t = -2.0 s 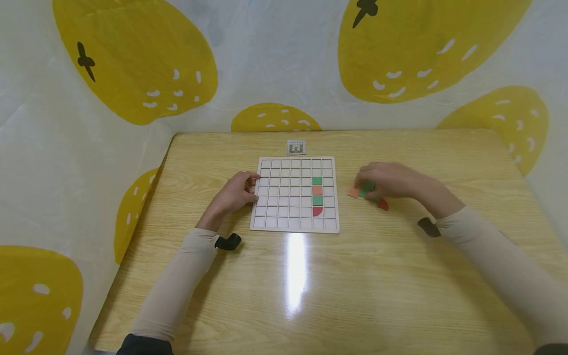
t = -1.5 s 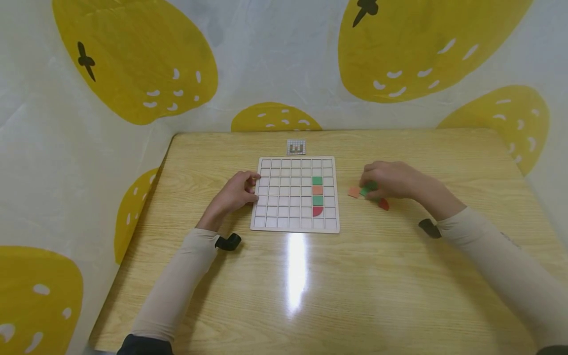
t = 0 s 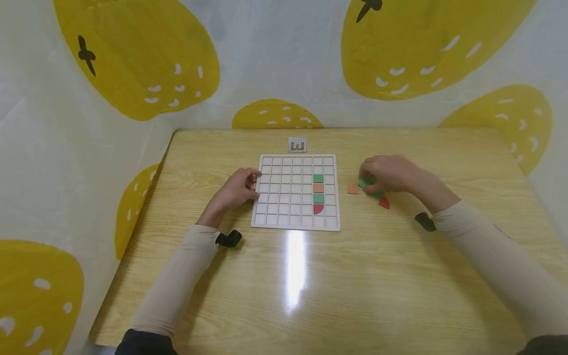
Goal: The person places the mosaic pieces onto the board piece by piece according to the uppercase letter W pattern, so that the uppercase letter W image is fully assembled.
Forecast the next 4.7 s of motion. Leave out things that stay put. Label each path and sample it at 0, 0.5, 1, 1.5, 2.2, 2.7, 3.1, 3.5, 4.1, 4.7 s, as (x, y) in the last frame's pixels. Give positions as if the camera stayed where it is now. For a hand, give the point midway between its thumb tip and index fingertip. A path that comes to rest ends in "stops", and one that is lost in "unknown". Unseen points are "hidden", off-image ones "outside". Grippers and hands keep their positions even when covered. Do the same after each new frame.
green square mosaic tile: (362, 183) (361, 182) (354, 181) (343, 180) (331, 184) (319, 189) (312, 195) (307, 202) (307, 207) (307, 209)
right hand: (372, 187) (370, 185) (360, 184) (350, 182) (337, 187) (326, 192) (319, 196) (314, 205) (315, 208) (317, 209)

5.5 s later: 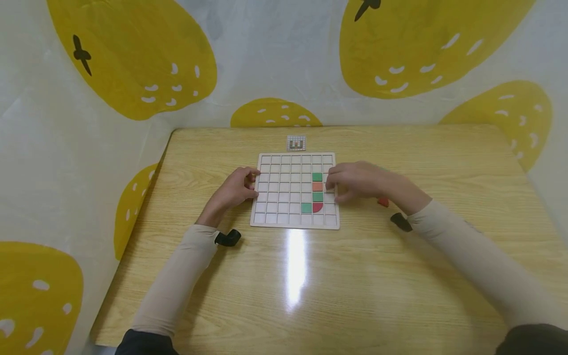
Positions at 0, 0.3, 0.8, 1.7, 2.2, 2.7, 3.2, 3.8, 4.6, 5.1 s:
orange square mosaic tile: hidden (352, 187) (352, 187) (353, 188) (351, 189) (349, 187) (341, 185) (328, 187) (313, 194) (304, 198)
right hand: (339, 197) (349, 191) (358, 190) (361, 189) (361, 189) (356, 188) (349, 187) (335, 190) (319, 193) (311, 198)

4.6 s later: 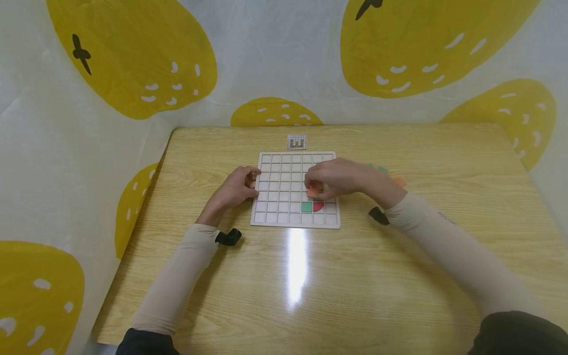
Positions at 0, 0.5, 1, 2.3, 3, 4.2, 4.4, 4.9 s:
orange square mosaic tile: (313, 193) (305, 197) (299, 201) (295, 208) stops
right hand: (319, 193) (311, 198) (305, 202) (305, 207) (327, 196) (376, 188) (380, 191) (386, 195)

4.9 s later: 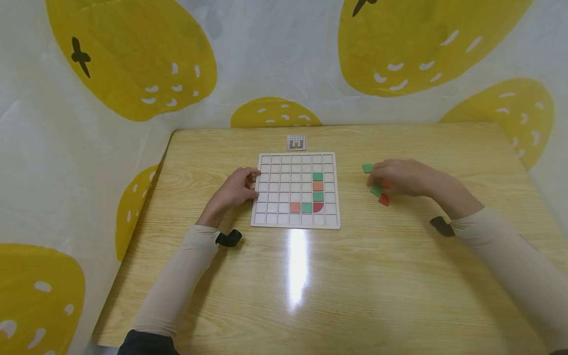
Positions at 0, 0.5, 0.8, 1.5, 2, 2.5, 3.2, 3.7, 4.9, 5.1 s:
green square mosaic tile: (376, 191) (376, 192) (374, 192) (367, 190) (365, 190) (363, 191) (347, 186) (331, 186) (300, 195) (298, 196)
right hand: (386, 193) (386, 193) (384, 191) (378, 191) (375, 192) (373, 193) (356, 188) (339, 188) (306, 196) (305, 197)

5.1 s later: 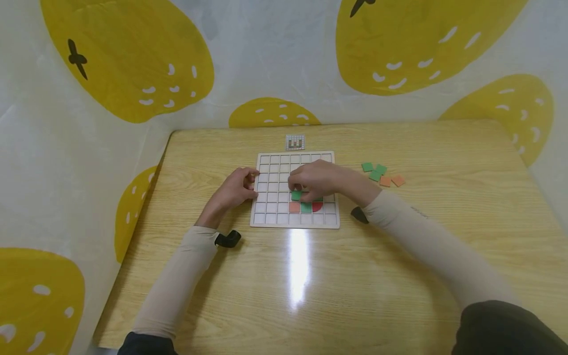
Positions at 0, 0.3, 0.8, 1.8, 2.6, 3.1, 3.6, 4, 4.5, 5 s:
right hand: (303, 197) (302, 197) (301, 197) (331, 185) (359, 181) (381, 181) (392, 184) stops

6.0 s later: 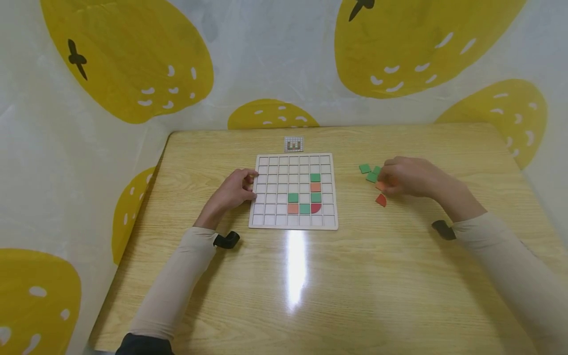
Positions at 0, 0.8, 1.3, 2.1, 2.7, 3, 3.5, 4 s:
orange square mosaic tile: (381, 185) (371, 180) (361, 177) (341, 175) (321, 178) (310, 179) (301, 181) (294, 185)
right hand: (392, 189) (379, 183) (370, 179) (349, 176) (327, 179) (317, 182) (307, 183) (301, 186)

